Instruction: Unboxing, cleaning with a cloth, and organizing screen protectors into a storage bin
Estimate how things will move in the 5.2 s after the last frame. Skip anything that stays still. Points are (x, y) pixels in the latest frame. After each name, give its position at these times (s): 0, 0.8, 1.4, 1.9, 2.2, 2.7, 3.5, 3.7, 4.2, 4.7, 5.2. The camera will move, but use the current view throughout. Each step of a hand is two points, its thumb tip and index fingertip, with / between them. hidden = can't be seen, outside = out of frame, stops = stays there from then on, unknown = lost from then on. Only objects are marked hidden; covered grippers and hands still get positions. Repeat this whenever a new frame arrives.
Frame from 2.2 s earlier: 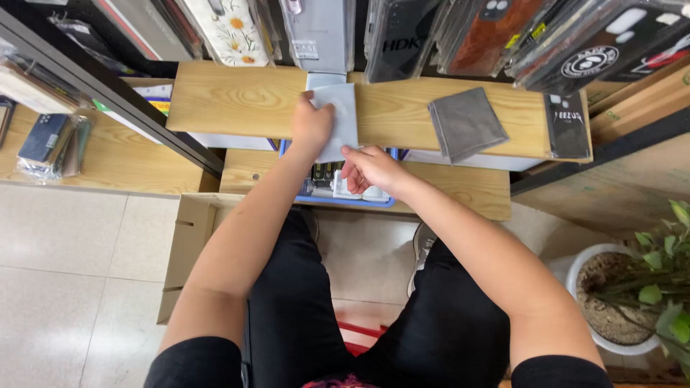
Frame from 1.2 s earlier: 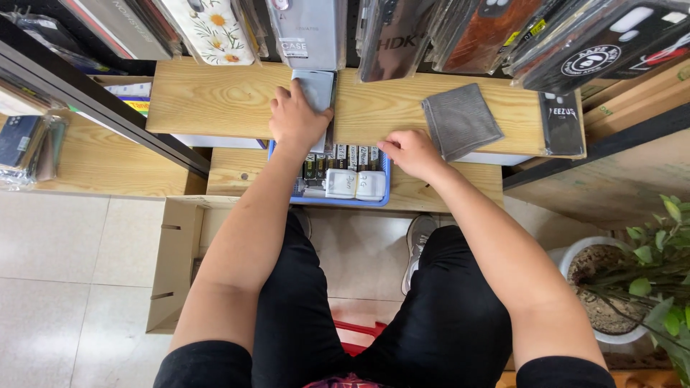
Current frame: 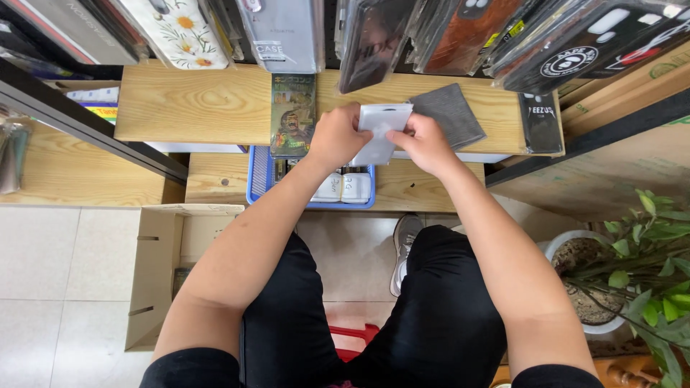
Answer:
stack of white screen protector sleeves: (379, 133) (372, 117) (375, 120) (385, 128) (386, 128) (436, 93) (438, 103) (432, 104) (404, 120) (386, 133) (375, 122)
holographic King Kong Glass box: (292, 114) (292, 114) (292, 114) (296, 114) (304, 125) (356, 170) (345, 157) (350, 160) (352, 166) (347, 162) (353, 157)
left hand: (366, 135)/(360, 128) (356, 117)/(350, 114) (360, 118)/(354, 116) (312, 113)/(284, 92) (319, 141)/(267, 97) (356, 193)/(343, 151) (328, 177)/(328, 143) (336, 180)/(334, 144) (340, 184)/(342, 150) (333, 178)/(334, 144) (339, 177)/(335, 137)
right hand: (389, 133)/(389, 128) (379, 122)/(380, 122) (381, 130)/(380, 128) (384, 137)/(383, 139) (386, 137)/(384, 138) (447, 100)/(436, 90) (437, 120)/(435, 114) (427, 122)/(426, 130) (392, 141)/(395, 138) (390, 152)/(389, 104) (397, 141)/(393, 124)

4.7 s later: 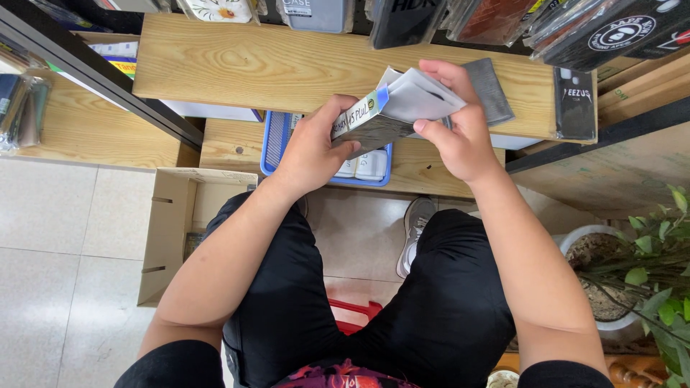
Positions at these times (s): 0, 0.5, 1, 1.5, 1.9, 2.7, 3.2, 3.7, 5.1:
stack of white screen protector sleeves: (415, 100) (403, 88) hidden hidden hidden hidden hidden hidden hidden
holographic King Kong Glass box: (370, 129) (378, 123) (377, 150) (376, 157) (381, 160) (378, 163) (369, 158) (383, 132) (376, 168)
left hand: (354, 146)/(358, 111) (359, 146)/(359, 103) (369, 137)/(360, 85) (355, 129)/(344, 95) (367, 130)/(374, 105) (360, 127)/(364, 107) (352, 119)/(363, 104) (392, 159)/(369, 88) (398, 170)/(389, 107)
right hand: (417, 121)/(421, 68) (425, 109)/(422, 91) (415, 111)/(416, 95) (413, 114)/(415, 96) (418, 107)/(414, 99) (394, 124)/(400, 113) (390, 126)/(391, 110) (407, 106)/(410, 91) (405, 119)/(394, 103)

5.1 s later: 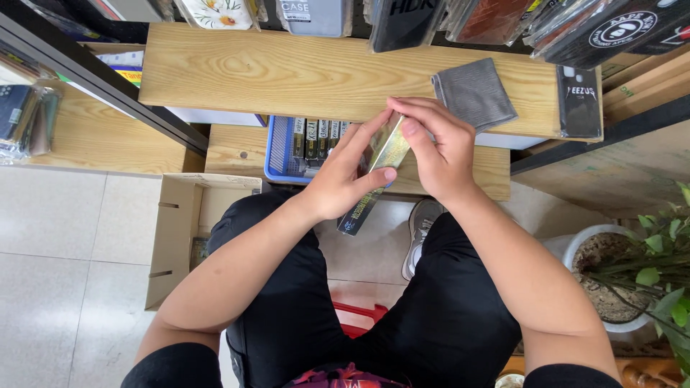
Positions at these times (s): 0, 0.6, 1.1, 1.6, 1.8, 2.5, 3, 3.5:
holographic King Kong Glass box: (375, 170) (341, 132) (362, 160) (227, 150) (119, 185) (205, 212) (211, 211) (231, 214)
left hand: (397, 171)/(388, 110) (300, 96)/(343, 83) (361, 140)/(367, 109) (265, 199)/(206, 145) (158, 194)/(67, 183) (220, 210)/(187, 202) (227, 210)/(196, 202) (219, 217)/(223, 206)
right hand: (403, 121)/(392, 106) (366, 168)/(367, 109) (369, 168)/(377, 98) (488, 146)/(473, 127) (490, 188)/(478, 183) (562, 214)/(543, 201) (539, 214)/(521, 201) (524, 211)/(509, 199)

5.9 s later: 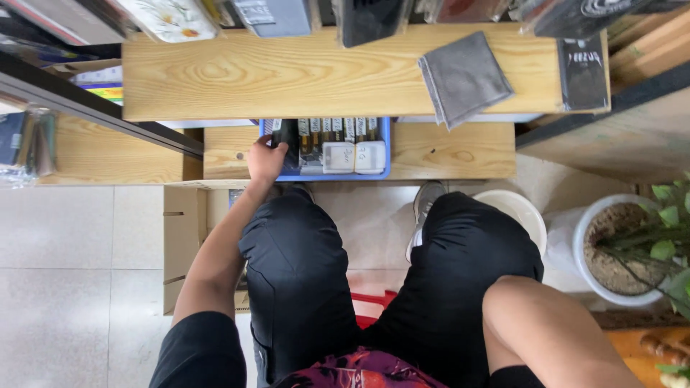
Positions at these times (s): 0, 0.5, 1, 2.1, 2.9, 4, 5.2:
holographic King Kong Glass box: (285, 142) (204, 181) (153, 141) (371, 137) (317, 116) (255, 64) (255, 64)
gray cleaning cloth: (465, 79) (465, 79) (465, 79) (465, 79) (472, 80) (380, 91) (393, 86)
left hand: (283, 146)/(273, 137) (223, 222)/(205, 206) (223, 215)/(169, 145) (367, 106)/(388, 106) (331, 107)/(312, 77) (392, 117)/(376, 99) (334, 107)/(331, 84)

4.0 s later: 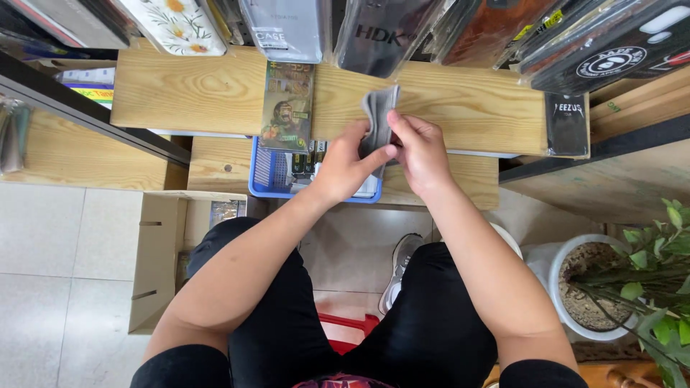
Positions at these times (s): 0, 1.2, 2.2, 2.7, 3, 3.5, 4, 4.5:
gray cleaning cloth: (379, 121) (390, 116) (384, 124) (389, 141) (393, 121) (393, 144) (391, 130) (386, 128)
left hand: (392, 148)/(376, 128) (333, 131)/(332, 109) (326, 93)/(326, 98) (324, 107)/(318, 109) (322, 70)/(321, 70) (322, 150)/(323, 148) (327, 76)/(326, 77) (326, 171)/(325, 170)
right hand: (390, 114)/(389, 125) (438, 119)/(450, 104) (452, 115)/(454, 109) (490, 129)/(492, 126) (520, 98)/(519, 105) (475, 151)/(474, 150) (520, 98)/(519, 100) (467, 161)/(465, 159)

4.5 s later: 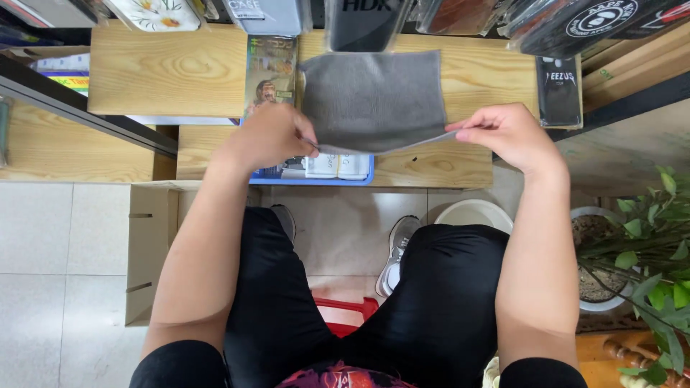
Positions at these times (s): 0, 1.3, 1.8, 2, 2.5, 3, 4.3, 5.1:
gray cleaning cloth: (374, 102) (378, 93) (378, 94) (370, 101) (376, 98) (376, 86) (366, 94) (376, 90)
left hand: (314, 150)/(313, 149) (316, 84)/(313, 80) (319, 85)/(318, 79) (308, 95)/(310, 86) (315, 87)/(319, 75) (307, 70)/(304, 61) (293, 55)/(284, 53) (289, 56)/(285, 40)
right hand: (458, 134)/(456, 132) (437, 70)/(438, 66) (433, 87)/(437, 75) (430, 97)/(430, 86) (445, 94)/(450, 81) (458, 94)/(469, 80) (445, 103)/(450, 92) (468, 89)/(478, 73)

